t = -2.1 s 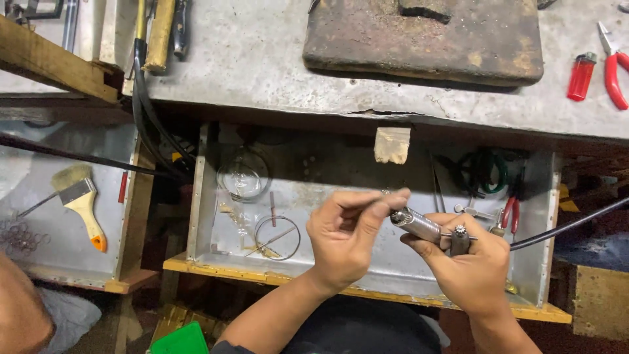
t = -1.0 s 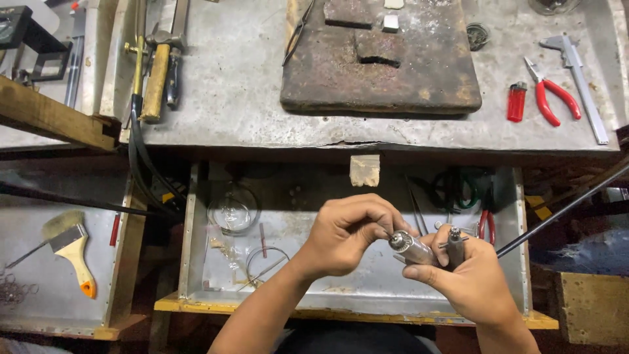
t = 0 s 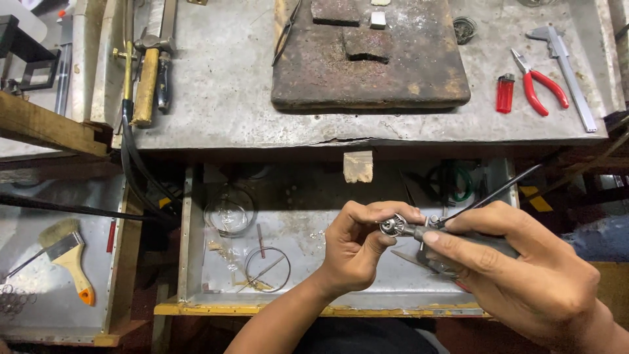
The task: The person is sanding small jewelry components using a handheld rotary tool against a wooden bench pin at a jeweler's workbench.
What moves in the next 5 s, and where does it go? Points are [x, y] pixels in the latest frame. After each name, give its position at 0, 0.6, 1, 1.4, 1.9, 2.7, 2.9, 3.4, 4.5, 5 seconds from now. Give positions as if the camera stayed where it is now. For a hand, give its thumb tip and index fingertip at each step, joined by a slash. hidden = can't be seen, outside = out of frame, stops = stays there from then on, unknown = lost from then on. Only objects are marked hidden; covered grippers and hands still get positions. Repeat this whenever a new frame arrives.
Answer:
silver rotary tool handpiece: [395, 227] [394, 228] [389, 225] [399, 231] [424, 242] [413, 204] [411, 197] [415, 207] [384, 235] [396, 228]
dark-handled chuck key: [457, 239] [455, 240] [433, 237] [437, 246] [461, 261] [492, 271] [479, 263] [447, 272] hidden [416, 292]
left hand: [387, 236]/[388, 221] [387, 239]/[388, 223] [382, 237]/[371, 225] [392, 243]/[390, 214] [412, 240]/[427, 231] [395, 194]/[383, 168] [392, 191]/[382, 163] [394, 198]/[384, 173] [282, 286]/[275, 312] [294, 291]/[281, 320]
right hand: [455, 254]/[435, 237] [451, 255]/[430, 243] [451, 255]/[446, 223] [446, 269]/[434, 246] [445, 274]/[455, 255] [478, 266]/[484, 259] [467, 260]/[470, 254] [431, 278]/[436, 263] [372, 235]/[363, 228] [374, 220]/[369, 210]

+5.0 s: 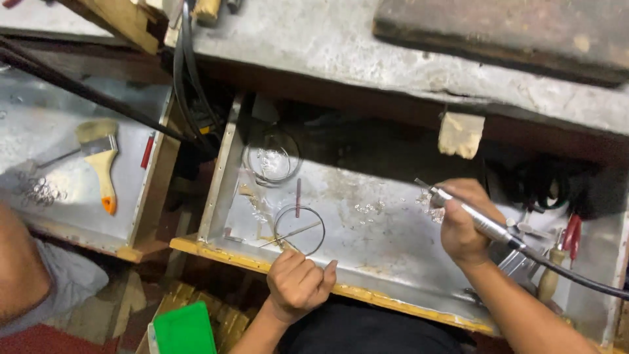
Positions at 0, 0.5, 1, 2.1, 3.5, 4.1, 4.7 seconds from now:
silver rotary tool handpiece: [477, 219] [503, 241] [483, 241] [517, 240] [577, 295] [621, 290] [555, 248]
pliers with one red and one black handle: hidden hidden hidden hidden hidden [445, 193] [458, 224]
left hand: [334, 261]/[312, 287] [336, 219]/[354, 216] [370, 205]/[374, 208] [433, 213]/[424, 205] [475, 196]/[467, 196] [436, 179]/[435, 183] [461, 236]/[464, 194]
right hand: [449, 203]/[445, 191] [470, 226]/[467, 209] [440, 216]/[442, 213] [474, 210]/[474, 210] [533, 279]/[540, 275] [587, 270]/[579, 265] [510, 221]/[512, 219]

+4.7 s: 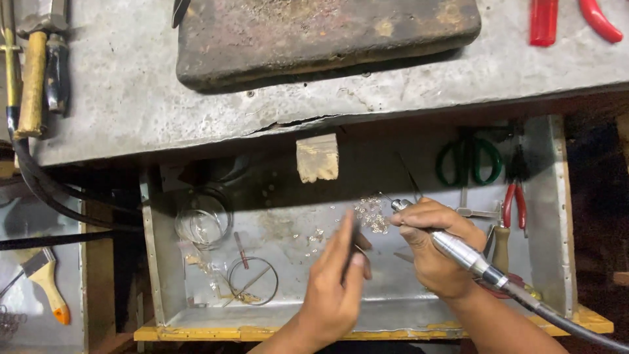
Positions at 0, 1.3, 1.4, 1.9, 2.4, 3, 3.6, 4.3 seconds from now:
silver rotary tool handpiece: [450, 246] [448, 253] [449, 253] [450, 255] [421, 241] [359, 219] [353, 218] [353, 218]
pliers with one red and one black handle: [352, 246] [385, 248] [380, 250] [333, 247] [261, 220] hidden hidden [276, 195]
left hand: [360, 258]/[349, 212] [376, 261]/[382, 234] [377, 260]/[380, 231] [345, 246]/[343, 214] [278, 204]/[279, 163] [287, 193]/[290, 154] [282, 193]/[292, 157] [281, 189]/[300, 162]
right hand: [398, 228]/[403, 224] [398, 244]/[403, 237] [395, 242]/[402, 237] [421, 242]/[406, 221] [361, 225]/[377, 208] [316, 196]/[332, 178] stops

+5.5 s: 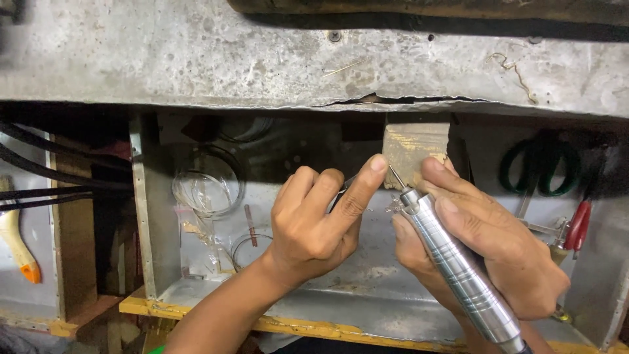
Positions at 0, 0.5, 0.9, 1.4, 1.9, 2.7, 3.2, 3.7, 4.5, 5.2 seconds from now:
silver rotary tool handpiece: [460, 267] [461, 265] [460, 264] [465, 267] [463, 265] [456, 259] [474, 259] [470, 259] [496, 297] [446, 315]
pliers with one red and one black handle: [340, 195] [340, 195] [340, 195] [340, 196] [342, 194] [342, 190] [328, 198] [321, 201] [315, 202] [341, 254]
left hand: [351, 186]/[380, 163] [353, 185]/[379, 161] [350, 184]/[381, 162] [349, 186]/[382, 163] [357, 182]/[385, 160] [337, 180]/[380, 160] [335, 184]/[372, 158] [229, 173]/[212, 79] [299, 224]/[308, 229] [376, 267]/[376, 268]
right hand: [397, 214]/[444, 198] [397, 207]/[441, 199] [390, 216]/[437, 198] [412, 232]/[451, 202] [407, 227]/[454, 200] [410, 231]/[404, 208] [404, 213]/[432, 194] [405, 195]/[439, 198] [437, 238]/[471, 234] [384, 280]/[383, 273]

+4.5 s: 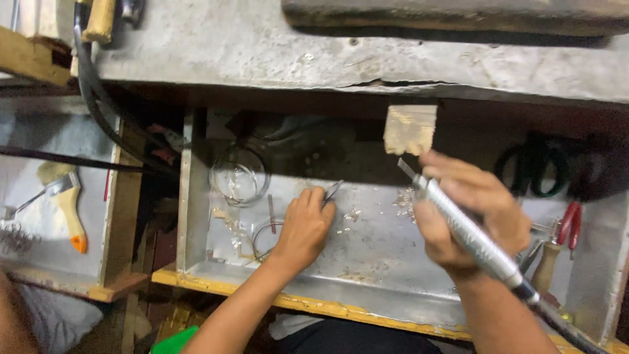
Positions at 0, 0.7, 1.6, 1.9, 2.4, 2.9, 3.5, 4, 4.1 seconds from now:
silver rotary tool handpiece: [470, 234] [434, 259] [467, 246] [470, 247] [471, 248] [465, 253] [469, 250] [474, 255] [474, 255]
pliers with one red and one black handle: [329, 195] [350, 218] [350, 229] [348, 211] [353, 199] [340, 190] [363, 232] [395, 229] [395, 229]
tiny silver jewelry link: hidden [381, 225] hidden hidden hidden hidden hidden [421, 211] [420, 212]
left hand: [314, 214]/[322, 217] [379, 229]/[379, 231] [346, 214]/[369, 236] [342, 201]/[372, 193] [336, 203]/[359, 212] [333, 212]/[343, 215] [382, 231]/[353, 250] [377, 232]/[406, 209] [378, 231]/[407, 210]
right hand: [425, 195]/[448, 183] [384, 233]/[383, 226] [419, 208]/[422, 207] [421, 207]/[425, 207] [422, 207]/[426, 207] [411, 222]/[411, 221] [416, 214]/[419, 212] [425, 213]/[428, 210] [425, 213]/[427, 211]

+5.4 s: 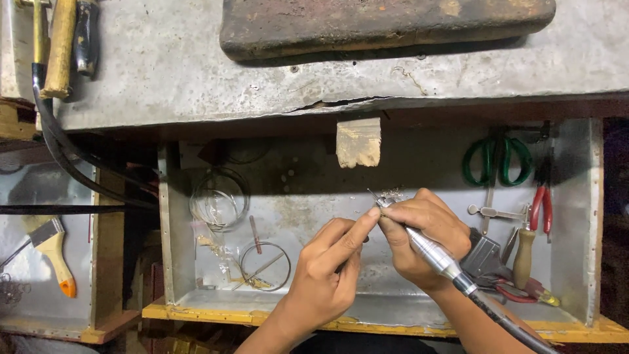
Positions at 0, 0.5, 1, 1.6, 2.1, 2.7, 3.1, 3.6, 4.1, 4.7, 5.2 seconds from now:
silver rotary tool handpiece: [429, 251] [442, 237] [400, 214] [394, 211] stops
pliers with one red and one black handle: [362, 239] hidden hidden hidden hidden [318, 161] stops
tiny silver jewelry link: [379, 209] [335, 150] [341, 143] [347, 145] stops
left hand: [354, 243]/[375, 212] [321, 186]/[326, 147] [317, 171]/[335, 134] [308, 176]/[338, 133] [307, 173]/[339, 135] [303, 167]/[340, 136] stops
right hand: [381, 214]/[383, 213] [405, 239]/[418, 197] [354, 193]/[379, 171] [354, 184]/[378, 173] stops

